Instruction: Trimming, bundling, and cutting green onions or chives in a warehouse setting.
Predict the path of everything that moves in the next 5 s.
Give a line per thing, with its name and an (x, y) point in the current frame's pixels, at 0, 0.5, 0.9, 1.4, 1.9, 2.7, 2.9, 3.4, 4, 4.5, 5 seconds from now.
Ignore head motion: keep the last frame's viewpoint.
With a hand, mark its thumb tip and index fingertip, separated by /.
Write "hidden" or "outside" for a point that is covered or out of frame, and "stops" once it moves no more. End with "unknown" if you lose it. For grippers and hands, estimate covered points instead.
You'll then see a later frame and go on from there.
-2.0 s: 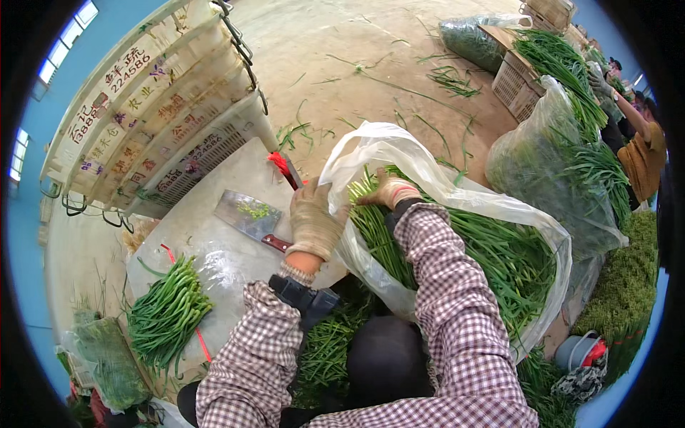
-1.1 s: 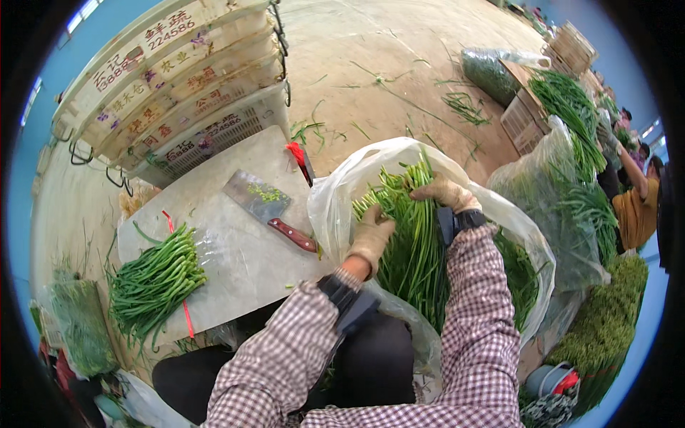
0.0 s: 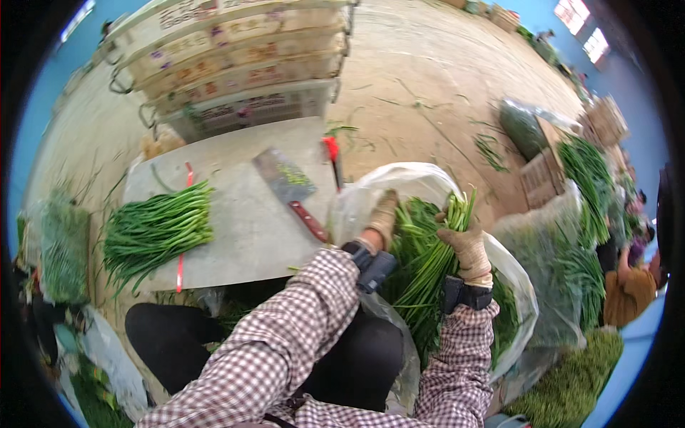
handful of green onions: (433, 262) (447, 280) (568, 361) (516, 0) (252, 273) (303, 198) (283, 223) (289, 222) (271, 190) (239, 154) (198, 143)
left hand: (389, 183)/(406, 194) (414, 260)/(433, 237) (398, 264)/(421, 254) (268, 233)/(291, 239) (242, 210)/(258, 218) (251, 280)/(245, 278) (259, 300)/(255, 295) (263, 237)/(250, 223) (280, 261)/(269, 225) (257, 239)/(221, 169) (225, 192)/(223, 183)
right hand: (439, 229)/(449, 203) (459, 248)/(466, 225) unknown

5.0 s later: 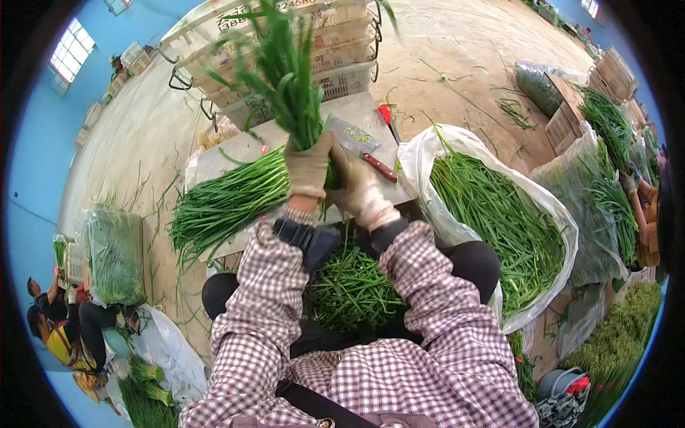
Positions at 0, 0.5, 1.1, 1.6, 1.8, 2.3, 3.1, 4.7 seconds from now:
handful of green onions: (300, 102) (176, 212) (172, 230) (197, 233) (203, 237) (172, 247) (194, 231) (205, 203)
left hand: (331, 130)/(325, 127) (133, 184)/(145, 199) (122, 211)/(131, 221) (155, 204)/(164, 208) (162, 203)/(171, 198) (130, 230)/(131, 214) (167, 210)/(170, 193) (191, 159)/(196, 173)
right hand: (325, 190)/(330, 141) (360, 265)/(358, 250) (329, 254)/(329, 242) (319, 284)/(299, 257) (324, 277)/(312, 258) (362, 257)/(345, 221) (296, 228)/(290, 233) (363, 268)/(359, 266)

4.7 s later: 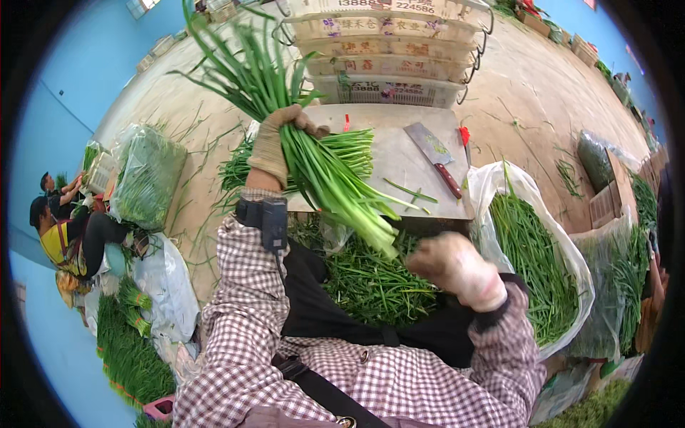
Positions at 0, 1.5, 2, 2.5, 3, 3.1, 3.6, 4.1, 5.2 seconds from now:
handful of green onions: (300, 148) (295, 144) (312, 115) (292, 142) (254, 167) (254, 169) (274, 170) (273, 154) (440, 110)
left hand: (303, 102)/(302, 117) (254, 96)/(265, 102) (251, 99)/(262, 94) (244, 111)/(258, 112) (215, 116)/(221, 119) (222, 117)/(227, 120) (248, 126)/(255, 130) (235, 104)/(247, 111) (462, 134)/(450, 122)
right hand: (420, 262)/(416, 259) (405, 243)/(403, 239) (316, 196)/(335, 161) (392, 226)/(399, 186) (416, 271)/(409, 251) (395, 246)/(390, 212) (358, 251)/(353, 243) (415, 224)/(414, 202) (411, 164)/(427, 147)

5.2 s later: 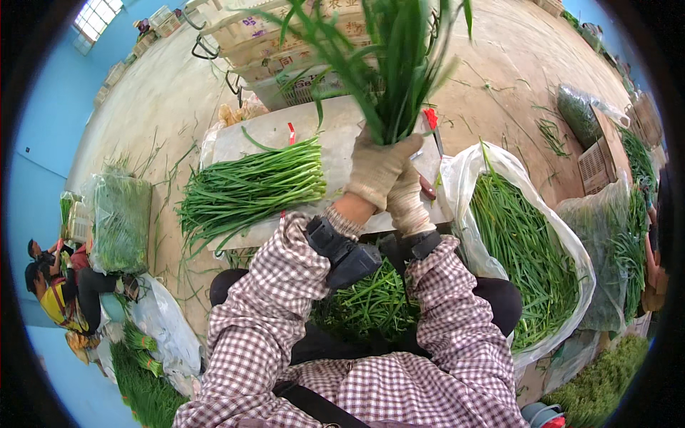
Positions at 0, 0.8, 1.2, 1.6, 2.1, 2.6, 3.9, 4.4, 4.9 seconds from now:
handful of green onions: (394, 102) (357, 163) (360, 159) (360, 169) (362, 166) (360, 168) (369, 176) (382, 171) (411, 162)
left hand: (423, 136)/(407, 118) (369, 195)/(384, 198) (374, 191)/(384, 200) (368, 194)/(378, 205) (372, 193)/(385, 199) (371, 198)/(386, 205) (378, 211)/(386, 220) (405, 210)/(415, 206) (440, 233)/(430, 205)
right hand: (369, 172)/(386, 145) (387, 161)/(399, 155) (378, 243)/(376, 209) (392, 220)/(389, 216) (384, 247)/(382, 234) (403, 222)/(399, 220) (475, 162)/(470, 161) (400, 252)/(429, 227) (403, 214)/(407, 212)

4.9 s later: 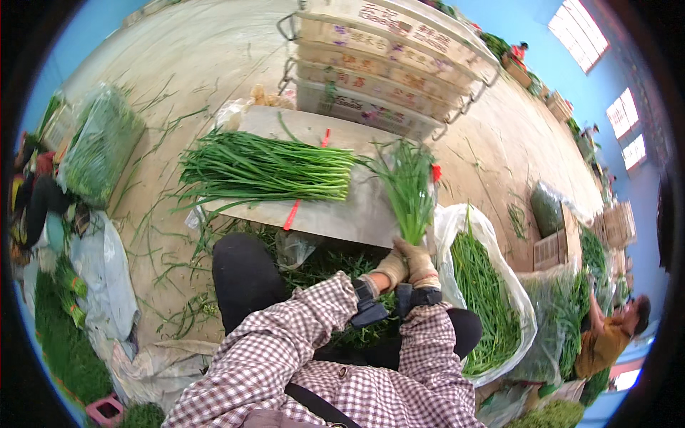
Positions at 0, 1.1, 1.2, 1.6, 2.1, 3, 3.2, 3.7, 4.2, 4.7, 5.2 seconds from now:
handful of green onions: (410, 198) (267, 154) (264, 154) (277, 156) hidden hidden hidden hidden hidden hidden hidden
large bundle of green onions: (268, 169) (268, 169) (268, 169) (268, 169) (266, 168) (261, 173) (260, 172) (282, 180) (284, 177) stops
left hand: (413, 265)/(409, 240) (297, 158)/(305, 120) (291, 164)/(301, 131) (289, 177)/(303, 151) (290, 178)/(300, 147) (295, 201)/(312, 154) (292, 194)/(310, 151) (325, 206)/(337, 164) (319, 201)/(333, 170) (322, 201)/(338, 165) (325, 200)/(340, 164)
right hand: (396, 238)/(395, 238) (324, 153)/(314, 134) (319, 161)/(312, 128) (357, 151)/(354, 143) (311, 193)/(314, 150) (319, 153)/(320, 151) (316, 154)/(314, 155) (342, 211)/(346, 169) (375, 176)/(378, 164) (347, 201)/(350, 200) (344, 218)/(345, 181)

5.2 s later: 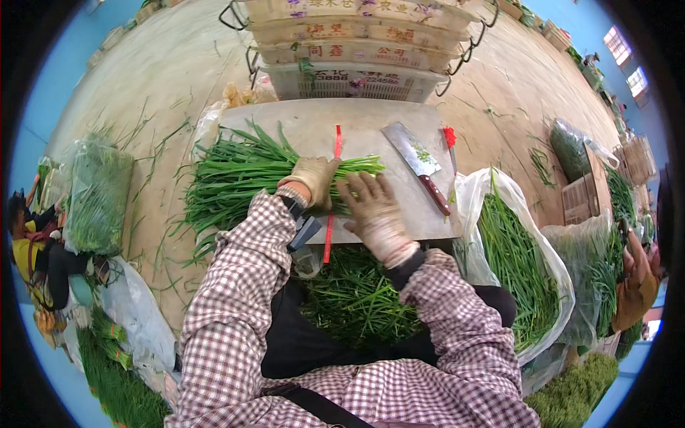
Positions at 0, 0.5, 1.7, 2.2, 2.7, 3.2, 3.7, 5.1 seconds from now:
large bundle of green onions: (284, 186) (275, 191) (271, 192) (273, 197) (274, 200) (276, 193) (285, 191) (276, 202)
red tie strip: (329, 233) (329, 233) (329, 233) (329, 233) (329, 233) (329, 233) (341, 215) (346, 189)
left hand: (327, 202)/(334, 158) (321, 210)/(321, 169) (322, 210)/(318, 177) (329, 211)/(328, 174) (336, 222)/(326, 172) (329, 213)/(328, 170) (331, 209)/(332, 164) (343, 214)/(336, 181)
right hand: (351, 219)/(342, 181) (335, 196)/(334, 157) (343, 200)/(329, 164) (352, 215)/(343, 171) (359, 200)/(341, 163) (356, 204)/(344, 161) (353, 220)/(353, 215) (347, 181)/(344, 185)

